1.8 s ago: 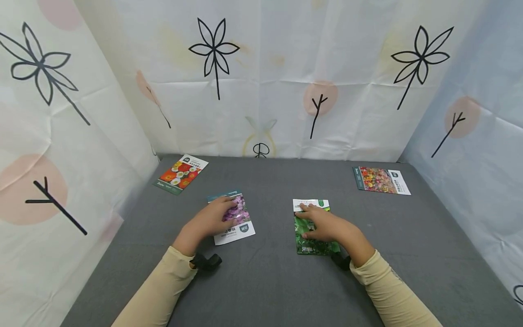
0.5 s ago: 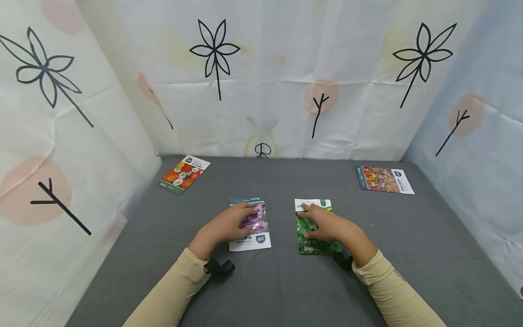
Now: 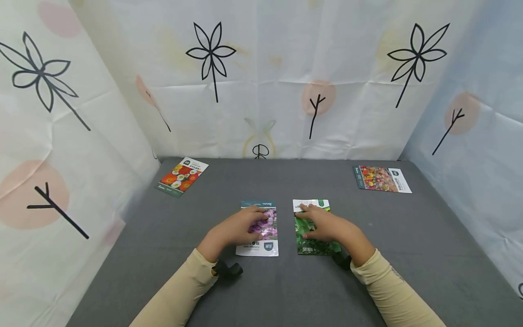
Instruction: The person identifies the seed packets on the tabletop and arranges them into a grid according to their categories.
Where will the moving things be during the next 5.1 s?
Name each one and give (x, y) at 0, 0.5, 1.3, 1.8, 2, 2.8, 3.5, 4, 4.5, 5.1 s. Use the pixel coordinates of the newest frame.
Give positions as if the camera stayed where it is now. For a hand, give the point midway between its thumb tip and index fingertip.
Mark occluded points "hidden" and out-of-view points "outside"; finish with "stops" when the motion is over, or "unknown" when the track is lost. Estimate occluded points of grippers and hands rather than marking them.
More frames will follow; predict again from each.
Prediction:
purple flower seed packet: (258, 227) (266, 228) (269, 225) stops
left hand: (264, 227) (273, 227) (276, 227) (277, 229) (277, 229) (273, 225) (257, 212) (246, 204) (233, 198) (222, 193)

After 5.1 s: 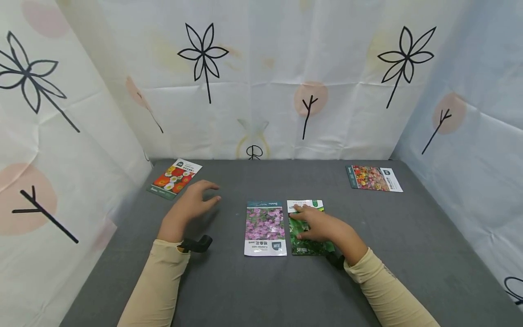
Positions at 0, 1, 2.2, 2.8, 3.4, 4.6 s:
red-orange and white flower seed packet: (176, 178) (176, 178) (174, 179) (175, 178) (180, 180) (187, 181)
left hand: (216, 194) (198, 191) (174, 175) (175, 181) (178, 184) (185, 186)

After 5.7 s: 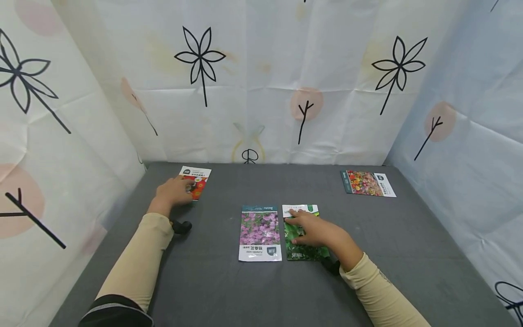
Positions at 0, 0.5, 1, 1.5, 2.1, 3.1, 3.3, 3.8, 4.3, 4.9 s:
red-orange and white flower seed packet: (190, 184) (195, 184) (200, 185) (204, 185) (210, 185) (216, 185) (218, 185) (223, 185) (228, 185) (232, 185)
left hand: (189, 189) (195, 189) (199, 189) (204, 189) (210, 188) (218, 189) (220, 189) (225, 189) (230, 189) (235, 188)

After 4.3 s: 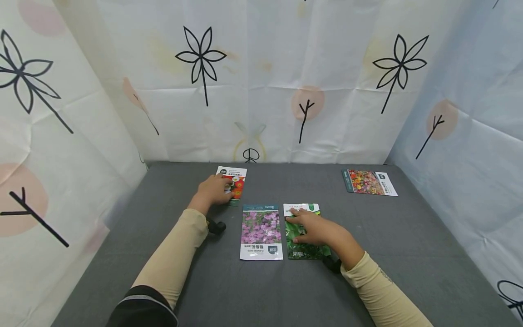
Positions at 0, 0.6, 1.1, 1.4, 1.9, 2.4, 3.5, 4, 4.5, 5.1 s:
red-orange and white flower seed packet: (229, 184) (233, 184) (236, 184) (238, 184) (241, 183) (246, 183) (254, 182) (258, 181) stops
left hand: (231, 188) (236, 188) (239, 187) (242, 187) (246, 187) (250, 186) (259, 186) (263, 184) stops

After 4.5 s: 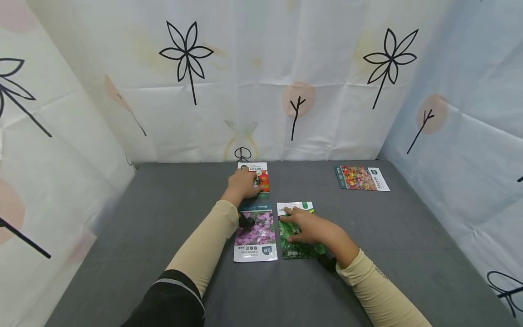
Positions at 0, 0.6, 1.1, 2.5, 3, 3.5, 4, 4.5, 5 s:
right hand: (283, 231) (282, 232) (283, 233) (310, 195) (324, 187) (341, 179) (355, 174) (352, 179) (352, 180)

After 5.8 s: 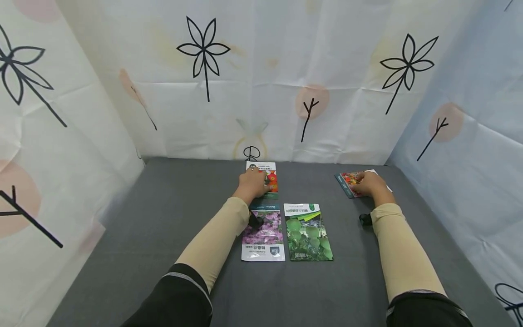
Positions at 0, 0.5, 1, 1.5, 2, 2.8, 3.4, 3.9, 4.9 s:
multicolored flower seed packet: (364, 183) (357, 184) (352, 184) (349, 184) (346, 183) (339, 182) (335, 181) (330, 182) (320, 181)
right hand: (356, 184) (351, 186) (348, 185) (344, 186) (342, 186) (336, 186) (333, 186) (329, 186) (319, 186)

